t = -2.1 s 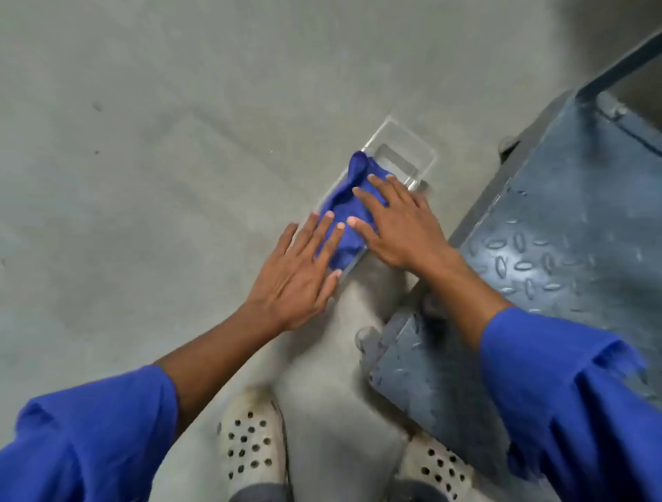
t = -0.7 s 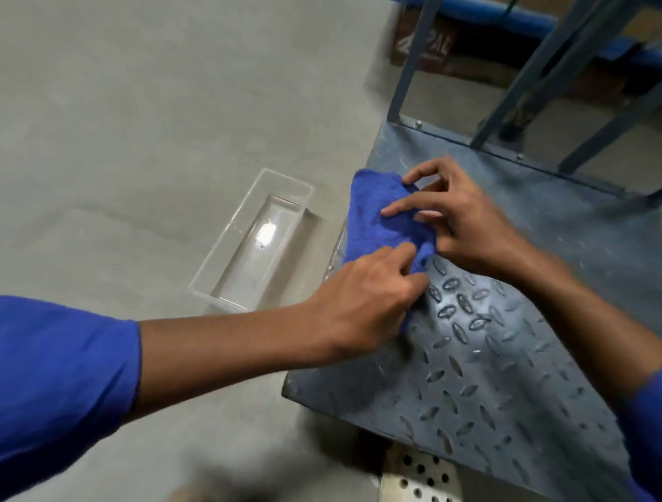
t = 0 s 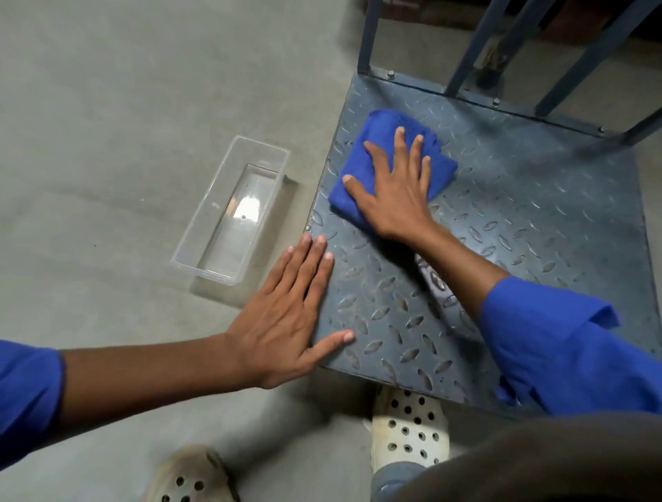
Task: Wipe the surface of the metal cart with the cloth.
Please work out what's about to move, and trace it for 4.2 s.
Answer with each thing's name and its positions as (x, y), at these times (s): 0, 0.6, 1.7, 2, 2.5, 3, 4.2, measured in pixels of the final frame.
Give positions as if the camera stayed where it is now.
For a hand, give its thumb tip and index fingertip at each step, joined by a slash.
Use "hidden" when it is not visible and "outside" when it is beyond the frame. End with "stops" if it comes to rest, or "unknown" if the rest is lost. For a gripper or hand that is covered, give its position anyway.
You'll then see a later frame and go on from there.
blue cloth: (391, 171) (392, 148) (404, 143) (420, 130) (462, 154) (452, 161) (375, 125)
left hand: (349, 324)/(325, 246) (369, 278)/(331, 205) (382, 258)/(356, 184) (393, 240)/(359, 169) (394, 233)/(360, 165) (390, 233)/(358, 168) (383, 209)/(358, 161)
right hand: (347, 176)/(369, 143) (363, 141)/(375, 107) (379, 134)/(376, 106) (391, 117)/(391, 91) (432, 143)/(436, 115) (426, 152)/(428, 122) (354, 125)/(343, 98)

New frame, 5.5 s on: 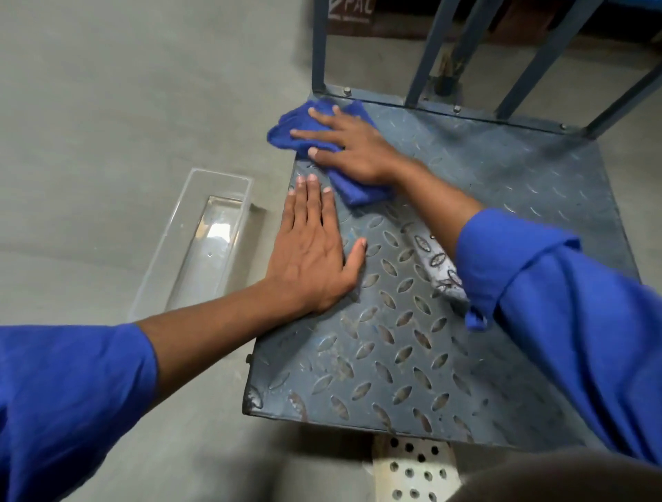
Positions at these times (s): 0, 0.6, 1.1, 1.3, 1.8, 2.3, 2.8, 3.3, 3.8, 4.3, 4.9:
blue cloth: (335, 147) (408, 200) (421, 208) (460, 185) (438, 150) (532, 193) (541, 195) (558, 195) (551, 194) (564, 184) (587, 227)
left hand: (362, 232)/(322, 180) (360, 231)/(325, 178) (367, 208)/(334, 168) (370, 210)/(339, 168) (370, 208)/(326, 164) (394, 217)/(352, 171) (412, 219)/(371, 173) (430, 215)/(391, 167) (434, 213)/(395, 165) (439, 211)/(398, 164) (429, 217)/(386, 169)
right hand: (308, 150)/(293, 127) (378, 194)/(373, 162) (395, 203)/(389, 170) (432, 176)/(433, 150) (410, 145)/(409, 119) (501, 176)/(508, 154) (514, 179)/(516, 158) (540, 172)/(539, 157) (525, 176)/(533, 155) (535, 170)/(544, 148) (557, 209)/(560, 187)

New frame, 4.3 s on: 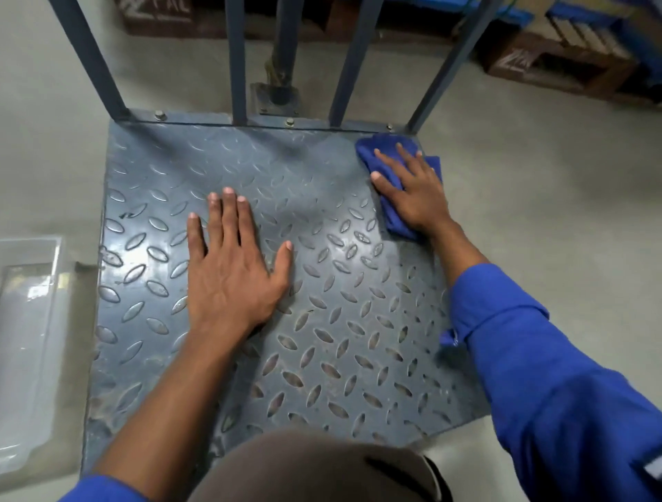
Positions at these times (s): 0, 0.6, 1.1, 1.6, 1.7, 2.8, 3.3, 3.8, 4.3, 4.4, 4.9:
blue cloth: (398, 181) (421, 218) (395, 224) (401, 197) (393, 169) (368, 203) (344, 224) (302, 209) (277, 166) (241, 203) (186, 246)
left hand: (286, 236)/(235, 192) (275, 247)/(221, 201) (248, 267)/(188, 221) (266, 262)/(207, 220) (268, 262)/(209, 219) (315, 277)/(270, 227) (318, 275)/(271, 224) (302, 283)/(244, 239) (256, 297)/(192, 246) (251, 298)/(186, 248) (220, 361)/(139, 319)
right hand: (372, 173)/(377, 149) (395, 207)/(396, 184) (372, 218)/(368, 192) (375, 187)/(379, 161) (363, 156)/(370, 133) (349, 207)/(337, 179) (329, 230)/(311, 203) (282, 217)/(264, 191) (245, 163)/(236, 139) (206, 205)/(190, 174) (154, 257)/(125, 229)

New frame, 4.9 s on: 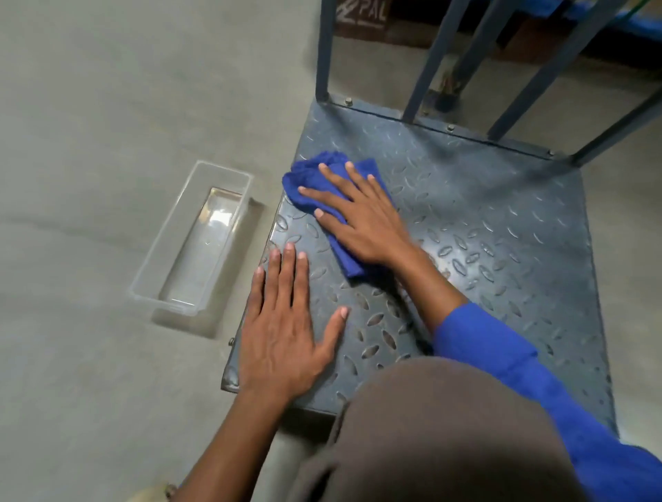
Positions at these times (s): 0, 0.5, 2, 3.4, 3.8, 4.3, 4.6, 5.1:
blue cloth: (340, 207) (358, 238) (475, 236) (558, 264) (503, 246) (461, 222) (400, 240) (397, 232)
left hand: (340, 302)/(296, 248) (332, 315)/(288, 259) (390, 314)/(356, 257) (413, 297)/(375, 245) (381, 289)/(365, 241) (353, 278)/(337, 233) (344, 276)/(326, 233) (344, 274)/(322, 230)
right hand: (318, 208)/(304, 182) (331, 243)/(320, 213) (446, 219)/(447, 194) (527, 238)/(538, 217) (480, 232)/(480, 206) (433, 207)/(436, 182) (379, 241)/(370, 211) (370, 229)/(371, 199)

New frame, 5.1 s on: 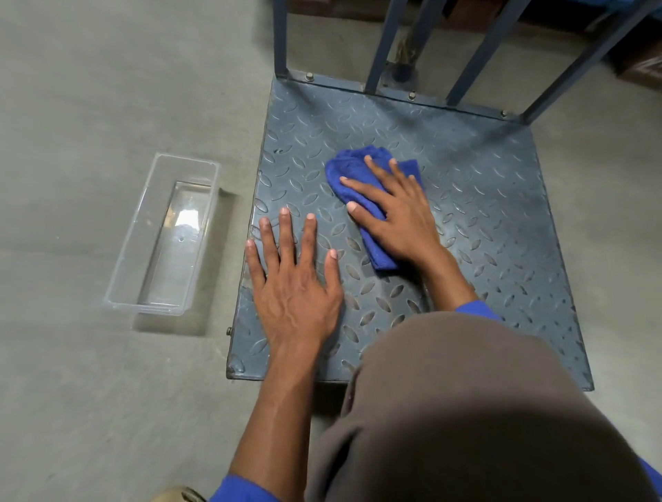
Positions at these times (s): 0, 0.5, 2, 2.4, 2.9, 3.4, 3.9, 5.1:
blue cloth: (375, 202) (343, 207) (350, 178) (333, 179) (328, 185) (309, 186) (300, 188) (324, 264)
left hand: (331, 248)/(303, 208) (317, 261)/(298, 213) (305, 270)/(282, 219) (303, 267)/(279, 217) (295, 276)/(276, 234) (293, 286)/(270, 239) (296, 303)/(269, 259) (290, 182)/(306, 151)
right hand: (350, 202)/(346, 172) (322, 223)/(306, 192) (317, 171)/(323, 147) (301, 173)/(304, 150) (294, 175)/(302, 151) (273, 183)/(278, 158) (264, 192)/(266, 164) (288, 255)/(303, 223)

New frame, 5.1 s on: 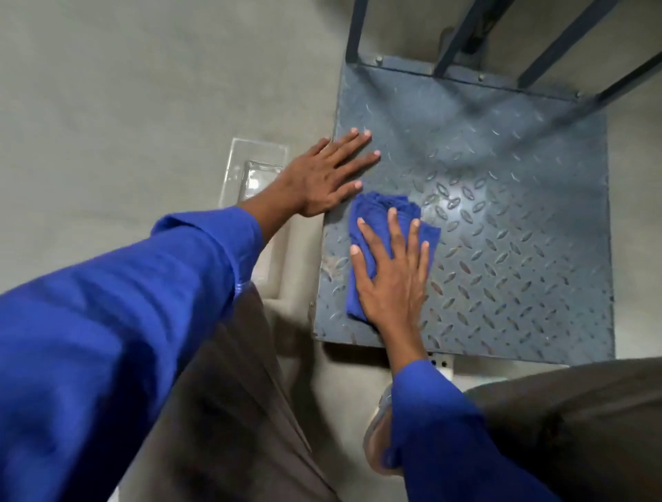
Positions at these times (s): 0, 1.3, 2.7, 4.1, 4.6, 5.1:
blue cloth: (389, 254) (366, 266) (384, 306) (452, 279) (464, 263) (514, 311)
left hand: (362, 178)/(376, 145) (374, 156)/(397, 131) (386, 216)/(408, 187) (391, 234)/(394, 192) (391, 232)/(392, 192) (402, 238)/(398, 197)
right hand: (359, 244)/(371, 215) (338, 254)/(350, 223) (353, 291)/(371, 262) (423, 265)/(437, 237) (435, 245)/(452, 221) (495, 287)/(523, 273)

